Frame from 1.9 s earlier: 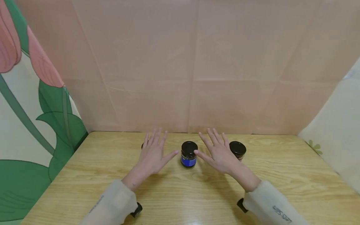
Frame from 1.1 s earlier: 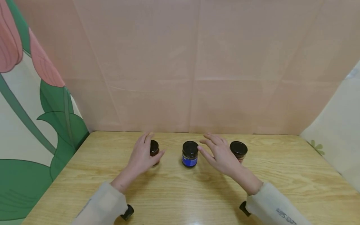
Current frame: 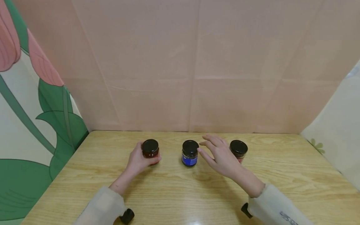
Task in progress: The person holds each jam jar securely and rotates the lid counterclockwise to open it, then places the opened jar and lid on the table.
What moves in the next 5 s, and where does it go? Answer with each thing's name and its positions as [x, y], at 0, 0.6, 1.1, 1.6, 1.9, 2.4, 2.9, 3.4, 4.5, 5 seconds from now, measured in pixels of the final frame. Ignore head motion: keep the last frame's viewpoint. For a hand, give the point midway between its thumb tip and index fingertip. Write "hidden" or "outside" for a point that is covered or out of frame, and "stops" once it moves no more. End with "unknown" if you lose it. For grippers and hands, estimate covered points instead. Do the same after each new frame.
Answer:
jam jar with pink-red label: [151, 154] [151, 153] [151, 154] [152, 152] [154, 151] [157, 154] [164, 156] [171, 162] [183, 168] [186, 170]
black lid of pink-red jar: [150, 146] [150, 146] [150, 146] [153, 144] [155, 143] [160, 146] [168, 149] [177, 155] [189, 159] [192, 160]
left hand: [160, 151] [159, 155] [159, 155] [162, 154] [164, 154] [166, 156] [171, 160] [179, 168] [190, 173] [194, 175]
right hand: [206, 148] [206, 149] [207, 150] [206, 150] [205, 151] [205, 150] [205, 149] [200, 154] [195, 161] [196, 161]

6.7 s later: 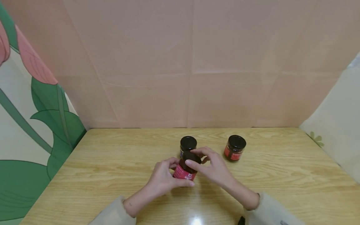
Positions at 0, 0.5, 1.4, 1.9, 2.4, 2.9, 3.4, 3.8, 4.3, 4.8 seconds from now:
right hand: [196, 157] [199, 162] [195, 161] [196, 158] [196, 163] [197, 164] [196, 166] [193, 165] [193, 163] [195, 158]

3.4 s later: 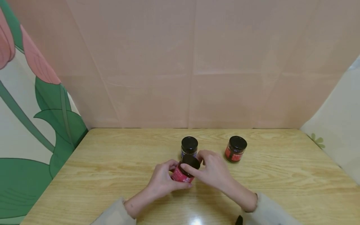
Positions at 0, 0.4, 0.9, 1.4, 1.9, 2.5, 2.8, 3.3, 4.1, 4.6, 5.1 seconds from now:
jam jar with pink-red label: [184, 172] [183, 172] [183, 172] [181, 171] [181, 170] [176, 166] [172, 164] [164, 159] [153, 156] [146, 155] [145, 154]
black lid of pink-red jar: [191, 162] [189, 162] [189, 162] [191, 157] [196, 156] [195, 159] [194, 161] [188, 165] [175, 168] [168, 162] [165, 157]
left hand: [194, 177] [193, 177] [192, 176] [191, 176] [190, 175] [185, 172] [180, 170] [173, 163] [162, 158] [154, 157] [153, 155]
right hand: [197, 166] [194, 165] [193, 163] [196, 158] [201, 157] [200, 160] [199, 162] [193, 167] [180, 170] [173, 162] [171, 157]

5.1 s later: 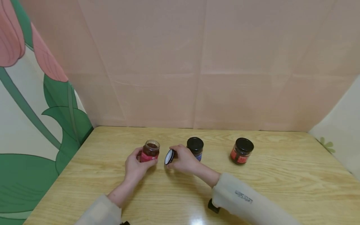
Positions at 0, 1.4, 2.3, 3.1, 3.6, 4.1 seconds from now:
left hand: [157, 155] [156, 152] [155, 154] [152, 150] [151, 147] [154, 148]
right hand: [175, 157] [173, 158] [171, 163] [171, 159] [172, 160] [176, 162]

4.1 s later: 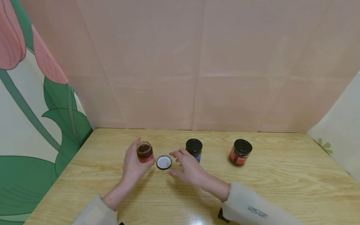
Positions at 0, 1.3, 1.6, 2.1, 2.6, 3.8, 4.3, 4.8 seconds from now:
left hand: [154, 149] [176, 148] [181, 149] [189, 152] [193, 155] [201, 155] [200, 158] [197, 162]
right hand: [176, 163] [201, 162] [204, 161] [209, 158] [212, 156] [214, 153] [215, 153] [212, 149]

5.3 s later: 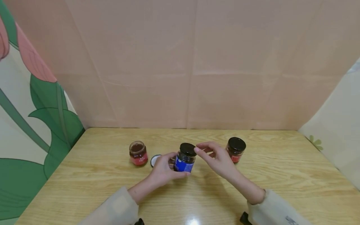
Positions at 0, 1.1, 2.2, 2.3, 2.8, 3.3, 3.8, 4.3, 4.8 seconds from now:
jam jar with blue label: [185, 160] [185, 163] [186, 173] [187, 175] [186, 170] [187, 172] stops
black lid of blue jar: [188, 149] [191, 151] [194, 158] [194, 160] [193, 158] [193, 161] stops
left hand: [193, 165] [193, 168] [194, 177] [195, 179] [194, 174] [194, 174] stops
right hand: [203, 148] [197, 152] [197, 160] [196, 160] [200, 151] [199, 158] [199, 161] [198, 163] [196, 161]

